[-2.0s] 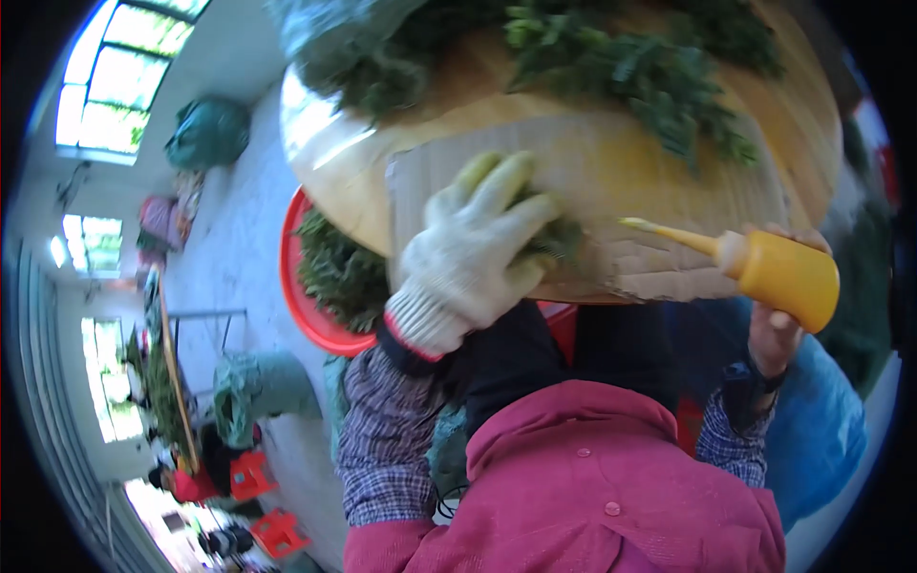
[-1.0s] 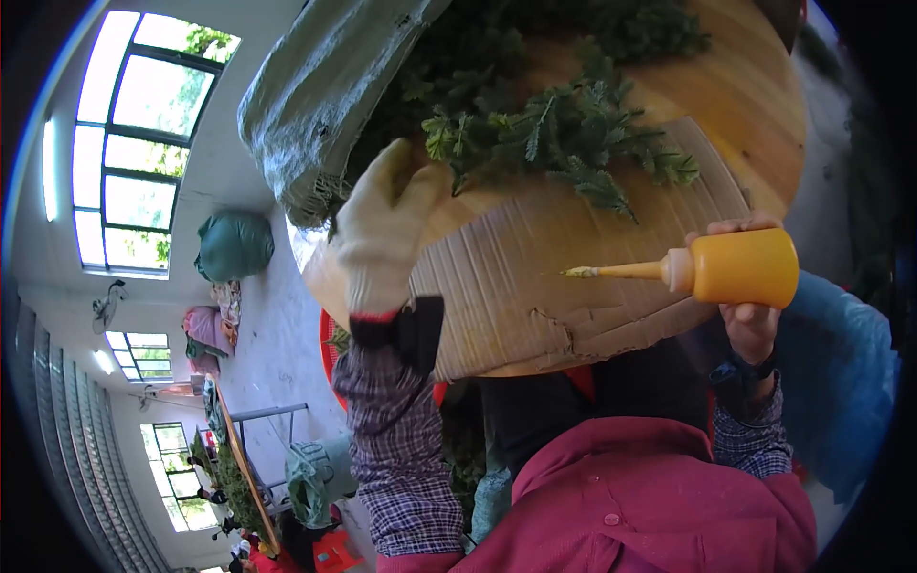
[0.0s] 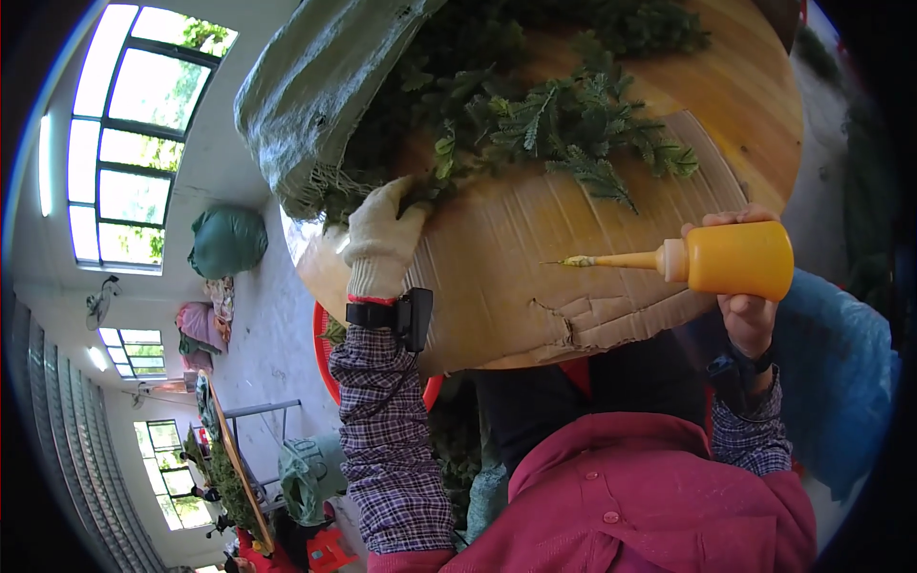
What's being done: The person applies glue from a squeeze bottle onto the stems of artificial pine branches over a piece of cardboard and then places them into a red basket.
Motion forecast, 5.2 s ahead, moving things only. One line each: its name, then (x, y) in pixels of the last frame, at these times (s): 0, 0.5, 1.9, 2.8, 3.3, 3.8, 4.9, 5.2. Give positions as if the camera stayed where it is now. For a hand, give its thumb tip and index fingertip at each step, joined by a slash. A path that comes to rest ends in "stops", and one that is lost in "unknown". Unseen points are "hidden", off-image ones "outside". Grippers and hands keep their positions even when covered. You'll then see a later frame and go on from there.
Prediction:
yellow squeeze glue bottle: (726, 259) (734, 259) (736, 256) (743, 256) (746, 254) (699, 324) (546, 360) (545, 362)
artificial pine sprig: (430, 186) (431, 266) (465, 297) (474, 295) (475, 302) (482, 296) (481, 283) (479, 282)
left hand: (421, 198)/(403, 175) (405, 294)/(391, 277) (454, 319)/(427, 289) (472, 327)/(445, 287) (481, 324)/(450, 287) (493, 315)/(450, 285) (502, 311)/(458, 278) (500, 311)/(458, 277)
right hand: (737, 307)/(737, 207) (744, 310)/(736, 203) (748, 304)/(744, 197) (751, 302)/(748, 198) (751, 302)/(751, 195) (685, 400)/(733, 259) (532, 389)/(553, 339) (533, 388)/(550, 340)

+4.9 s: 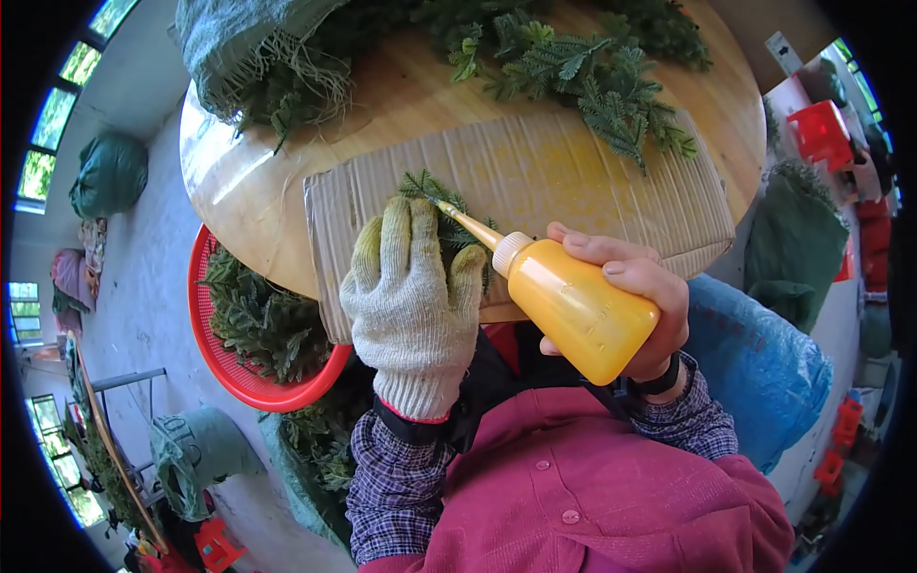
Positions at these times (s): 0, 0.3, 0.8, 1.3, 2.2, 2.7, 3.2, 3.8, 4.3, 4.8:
yellow squeeze glue bottle: (573, 304) (569, 306) (577, 311) (585, 316) (599, 326) (600, 337) (608, 344) (615, 353) (625, 359) (627, 367)

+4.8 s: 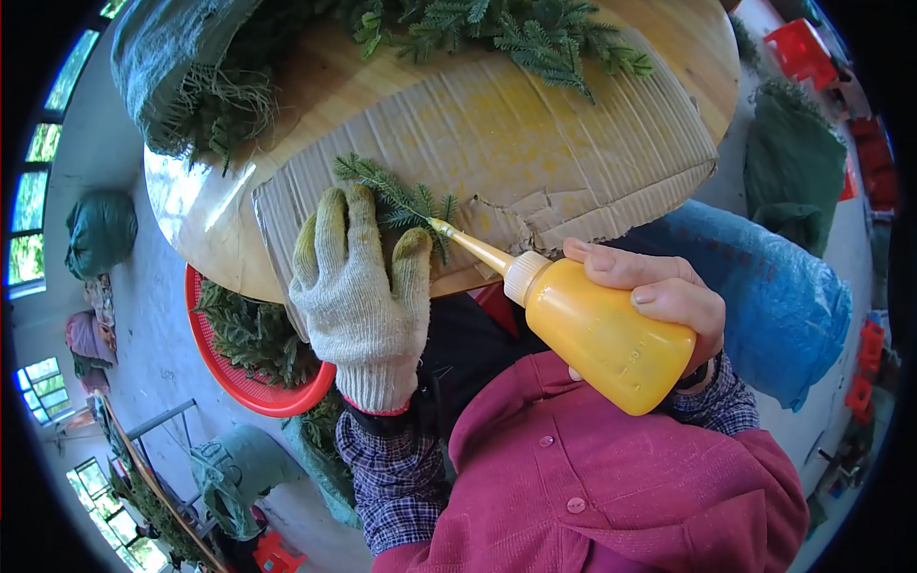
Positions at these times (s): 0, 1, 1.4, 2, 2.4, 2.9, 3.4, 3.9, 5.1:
yellow squeeze glue bottle: (600, 328) (608, 342) (616, 343) (613, 349) (614, 358) (612, 367) (610, 362) (697, 297) (703, 213)
right hand: (564, 370)/(637, 299) (580, 387)/(641, 314) (576, 387)/(655, 316) (582, 390)/(648, 326) (586, 397)/(645, 338) (595, 388)/(643, 342) (582, 394)/(642, 343) (647, 368)/(737, 266) (666, 267)/(730, 184)

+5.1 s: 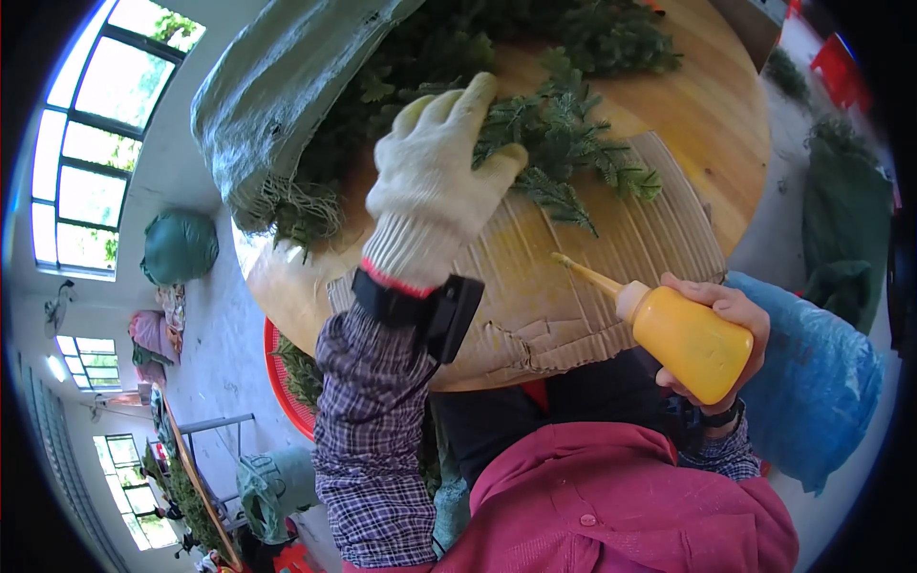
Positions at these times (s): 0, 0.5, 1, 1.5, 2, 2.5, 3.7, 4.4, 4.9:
yellow squeeze glue bottle: (685, 338) (683, 348) (666, 367) (644, 389) (599, 401) (528, 383) (523, 371) (538, 375) (547, 377)
artificial pine sprig: hidden (428, 268) (432, 310) (454, 307) (448, 302) (448, 299) (446, 297) (446, 296) hidden
left hand: (496, 139)/(477, 80) (435, 315)/(440, 290) (432, 356)/(417, 326) (452, 344)/(439, 316) stops

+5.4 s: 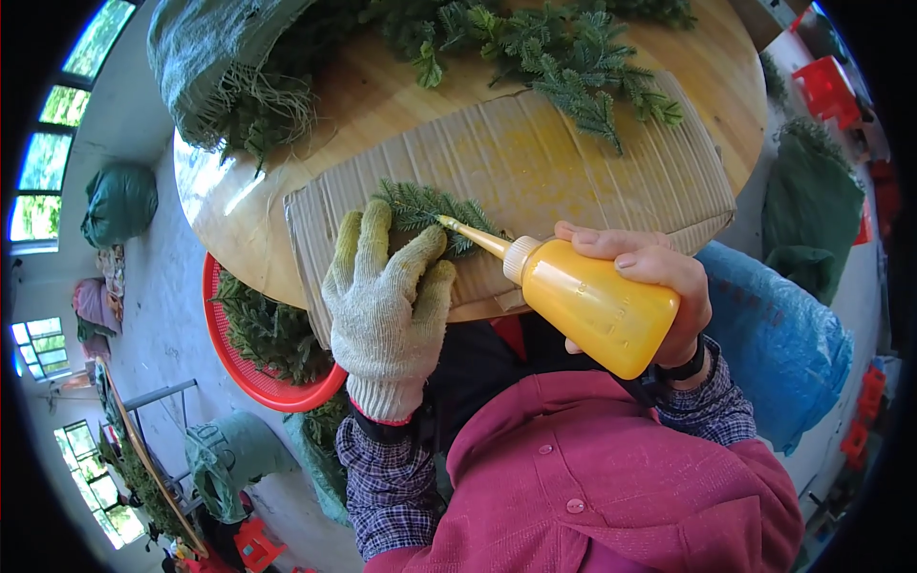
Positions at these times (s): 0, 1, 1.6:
yellow squeeze glue bottle: (590, 301) (603, 308) (622, 317)
right hand: (556, 344)/(617, 265) (574, 344)/(629, 273) (586, 366)/(656, 283)

